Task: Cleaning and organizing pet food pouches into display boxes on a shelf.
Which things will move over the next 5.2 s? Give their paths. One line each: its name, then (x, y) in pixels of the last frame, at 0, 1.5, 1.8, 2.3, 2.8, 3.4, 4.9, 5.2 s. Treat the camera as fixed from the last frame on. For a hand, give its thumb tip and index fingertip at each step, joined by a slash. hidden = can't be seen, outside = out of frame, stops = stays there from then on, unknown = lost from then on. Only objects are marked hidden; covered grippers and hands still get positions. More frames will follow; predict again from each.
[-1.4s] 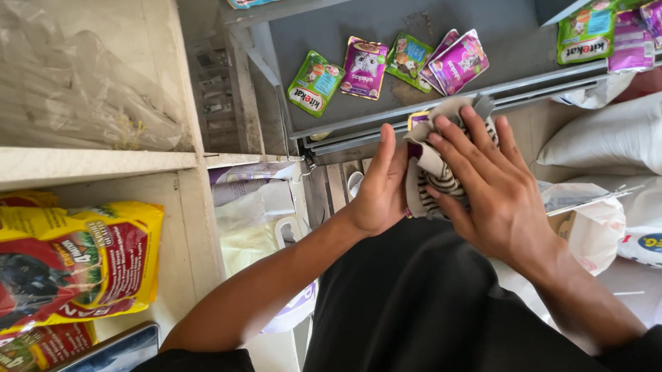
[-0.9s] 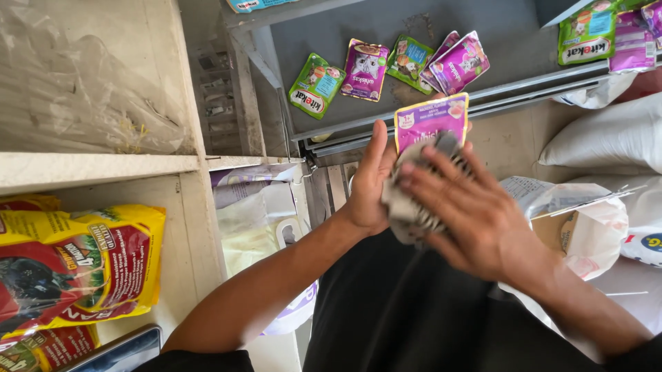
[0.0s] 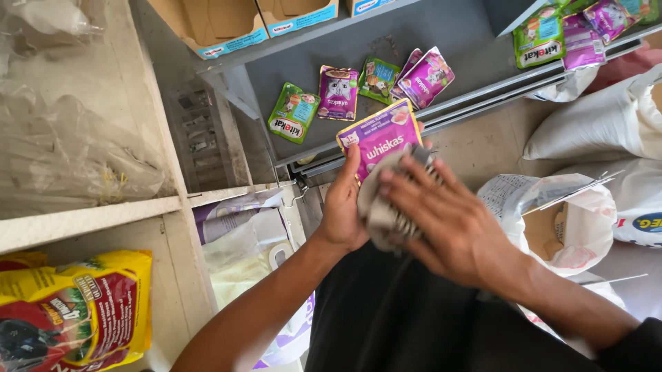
purple Whiskas cat food pouch: (387, 153) outside outside outside outside outside (403, 166) (406, 167)
grey striped cloth: (399, 198) outside outside outside outside outside (439, 245) (453, 224)
left hand: (353, 150)/(399, 138) outside outside outside outside outside (370, 152)/(422, 119) (371, 154)/(424, 117)
right hand: (398, 238)/(387, 187) outside outside outside outside outside (435, 289)/(423, 238) (440, 265)/(440, 210)

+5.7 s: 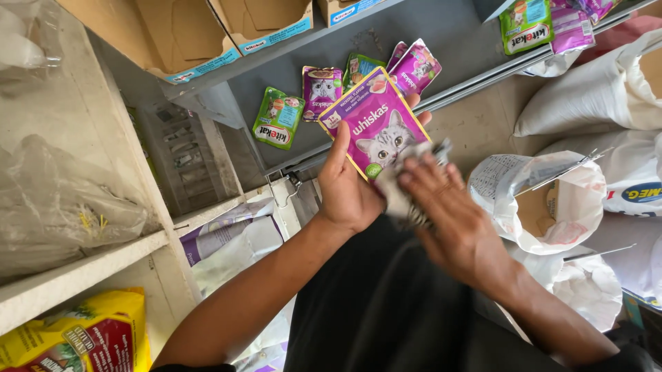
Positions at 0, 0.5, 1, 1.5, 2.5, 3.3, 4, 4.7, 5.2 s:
purple Whiskas cat food pouch: (380, 131) (388, 136) (400, 135) (408, 135) (415, 140) (413, 137) (397, 133) (428, 143) (424, 167)
grey striped cloth: (414, 186) (479, 166) (404, 179) (414, 180) (408, 192) (418, 177) (413, 197) (425, 180) (436, 163)
left hand: (345, 120)/(388, 85) (353, 126)/(402, 99) (334, 140)/(406, 125) (336, 139)/(409, 132) (348, 138)/(425, 114) (363, 137)/(420, 124) (342, 126)/(399, 96) (360, 140)/(429, 137) (372, 145)/(445, 129)
right hand: (418, 226)/(402, 176) (477, 181)/(485, 127) (392, 222)/(393, 176) (401, 221)/(397, 173) (400, 234)/(392, 188) (409, 219)/(407, 172) (418, 236)/(404, 192) (430, 221)/(423, 174) (425, 190)/(435, 137)

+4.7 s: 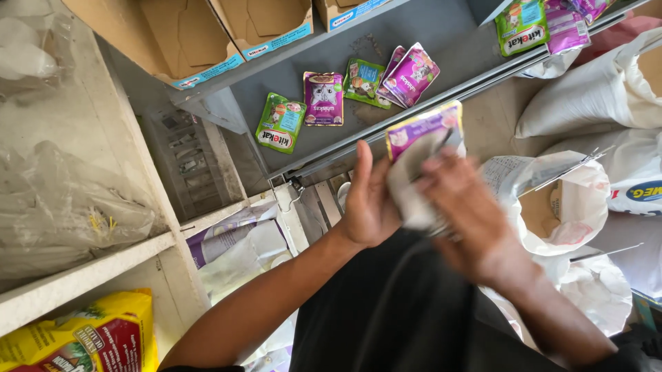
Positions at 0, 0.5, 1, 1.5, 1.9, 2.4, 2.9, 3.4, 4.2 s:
purple Whiskas cat food pouch: (426, 150) (423, 173) (434, 155) (441, 161) (422, 147) (412, 179) (405, 163) (401, 172) (421, 167)
grey striped cloth: (424, 186) (435, 169) (426, 180) (434, 178) (427, 191) (468, 193) (437, 175) (423, 159) (412, 190)
left hand: (359, 148)/(427, 143) (371, 153)/(443, 136) (363, 152)/(431, 148) (372, 155)/(436, 151) (383, 154)/(422, 125) (373, 156)/(417, 151) (349, 153)/(418, 143) (349, 157)/(425, 152) (349, 166)/(413, 156)
right hand: (430, 227)/(422, 180) (425, 196)/(433, 144) (415, 223)/(410, 174) (413, 224)/(415, 175) (405, 209)/(440, 139) (447, 192)/(447, 181) (420, 213)/(434, 171) (407, 194)/(421, 134) (401, 240)/(385, 189)

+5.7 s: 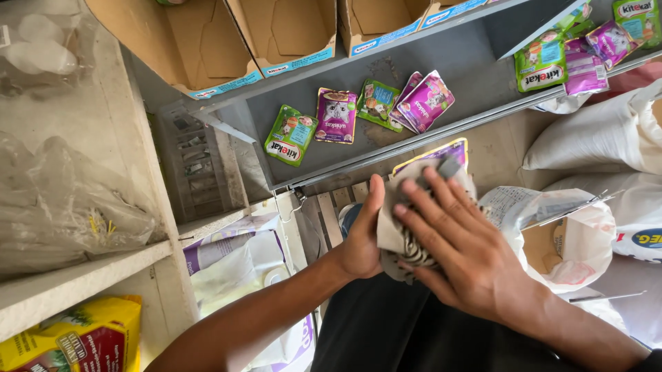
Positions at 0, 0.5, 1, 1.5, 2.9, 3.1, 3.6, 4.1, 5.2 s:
purple Whiskas cat food pouch: (434, 184) (412, 191) (411, 187) (439, 192) (433, 185) (434, 185) (440, 184) (408, 180) (413, 177)
grey striped cloth: (419, 217) (433, 199) (439, 198) (432, 216) (450, 209) (448, 215) (443, 222) (430, 218) (419, 228)
left hand: (372, 181)/(433, 184) (365, 178)/(443, 169) (359, 179)/(432, 174) (372, 183)/(435, 184) (366, 181)/(449, 180) (371, 180)/(449, 180) (377, 185)/(437, 183) (383, 180)/(422, 168) (380, 185)/(418, 192)
right hand: (406, 266)/(401, 207) (422, 232)/(426, 175) (422, 232)/(429, 173) (419, 261)/(412, 203) (434, 243)/(448, 187) (434, 239)/(444, 188) (424, 260)/(425, 215) (423, 248)/(428, 198) (418, 276)/(399, 230)

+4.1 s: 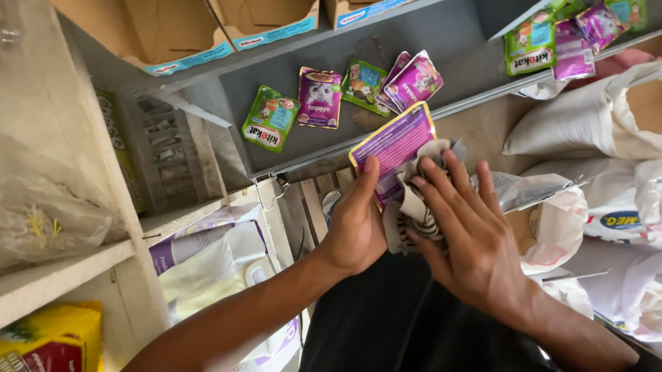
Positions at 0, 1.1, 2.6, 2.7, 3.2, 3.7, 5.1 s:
purple Whiskas cat food pouch: (399, 160) (404, 157) (391, 160) (389, 164) (389, 161) (399, 172) (427, 170)
grey striped cloth: (422, 202) (410, 212) (416, 231) (427, 210) (421, 230) (436, 206) (409, 205)
left hand: (372, 160)/(415, 147) (369, 166)/(409, 173) (356, 155)/(414, 133) (353, 156)/(412, 132) (351, 155)/(411, 129) (346, 161)/(418, 142) (361, 170)/(425, 167)
right hand: (413, 233)/(421, 179) (407, 263)/(389, 215) (414, 278)/(400, 229) (424, 247)/(414, 204) (415, 278)/(402, 231) (427, 235)/(435, 197) (396, 247)/(392, 191)

